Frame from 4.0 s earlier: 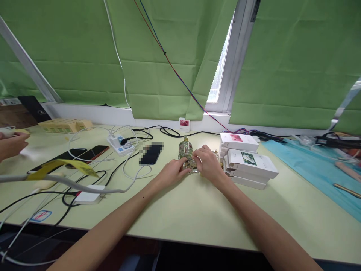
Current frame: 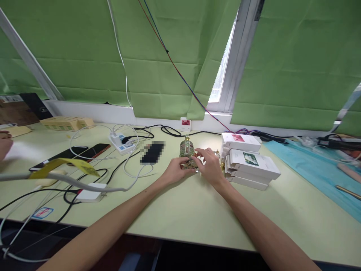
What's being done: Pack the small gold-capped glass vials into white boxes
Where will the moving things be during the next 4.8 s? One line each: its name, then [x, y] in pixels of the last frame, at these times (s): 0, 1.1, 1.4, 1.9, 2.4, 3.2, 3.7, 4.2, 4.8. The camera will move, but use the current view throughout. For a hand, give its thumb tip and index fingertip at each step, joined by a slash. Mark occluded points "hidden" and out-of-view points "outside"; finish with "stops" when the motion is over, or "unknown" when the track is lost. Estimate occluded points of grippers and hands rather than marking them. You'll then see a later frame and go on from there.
left hand: [197, 170]/[192, 169] [194, 170]/[190, 166] [193, 169]/[190, 164] [192, 166]/[190, 163] [194, 166]/[187, 161] [186, 175]/[192, 157] [190, 170]/[190, 162] [190, 168]/[186, 162] [193, 169]/[187, 162]
right hand: [194, 157]/[193, 152] [205, 159]/[203, 161] [205, 160]/[204, 164] [203, 164]/[204, 169] [203, 165]/[203, 169] [203, 168]/[202, 168] [203, 168]/[202, 168] [206, 167]/[202, 168] [205, 171]/[201, 166]

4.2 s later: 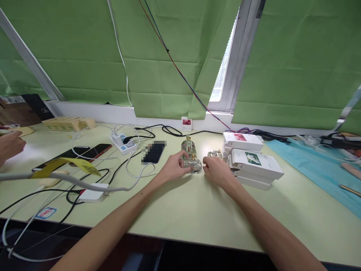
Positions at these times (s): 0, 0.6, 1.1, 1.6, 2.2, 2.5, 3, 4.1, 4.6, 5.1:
small gold cap: hidden hidden [208, 157] [206, 152] [205, 149] [201, 149] [196, 152] [195, 155] stops
right hand: [207, 166]/[204, 167] [207, 170]/[203, 166] [206, 159]/[203, 158] [205, 153]/[201, 151] [206, 150]/[201, 146] [202, 151]/[197, 147] [198, 153]/[192, 150] [197, 156]/[191, 154] stops

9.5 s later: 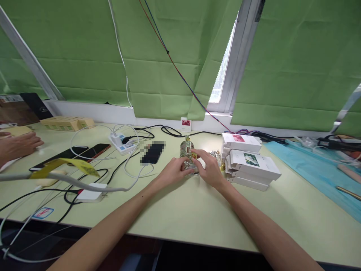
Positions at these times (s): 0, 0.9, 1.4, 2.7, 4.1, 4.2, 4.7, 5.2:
small gold cap: [194, 156] [194, 157] [194, 156] [194, 157] [193, 158] [193, 157] [193, 159] [187, 157]
left hand: [195, 169]/[189, 169] [194, 169]/[188, 170] [195, 169]/[190, 169] [193, 172]/[187, 171] [193, 171]/[188, 171] [193, 172]/[188, 170] [193, 170]/[186, 168] [190, 166]/[180, 168]
right hand: [195, 159]/[189, 152] [193, 159]/[190, 154] [194, 159]/[190, 154] [191, 160]/[190, 155] [190, 163]/[192, 154] [191, 161]/[193, 154] [199, 154]/[197, 155] [198, 154]/[197, 155]

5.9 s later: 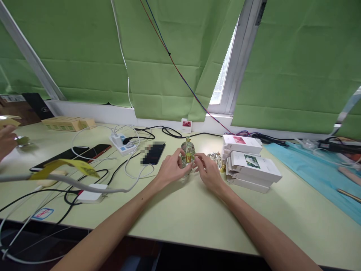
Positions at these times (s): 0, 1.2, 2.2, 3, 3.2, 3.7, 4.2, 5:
flat clear glass vial: hidden hidden [212, 160] [212, 160] [212, 160] [212, 160] [210, 161] [203, 169]
left hand: [191, 163]/[186, 159] [194, 171]/[193, 151] [184, 167]/[182, 151] [185, 168]/[186, 150] [185, 167]/[186, 148] [184, 159]/[181, 145] [193, 177]/[196, 180] [192, 171]/[195, 172]
right hand: [196, 159]/[193, 158] [200, 156]/[197, 156] [194, 166]/[194, 156] [194, 166]/[193, 158] [194, 166]/[193, 157] [195, 164]/[194, 152] [213, 155]/[211, 147] [205, 157]/[203, 153]

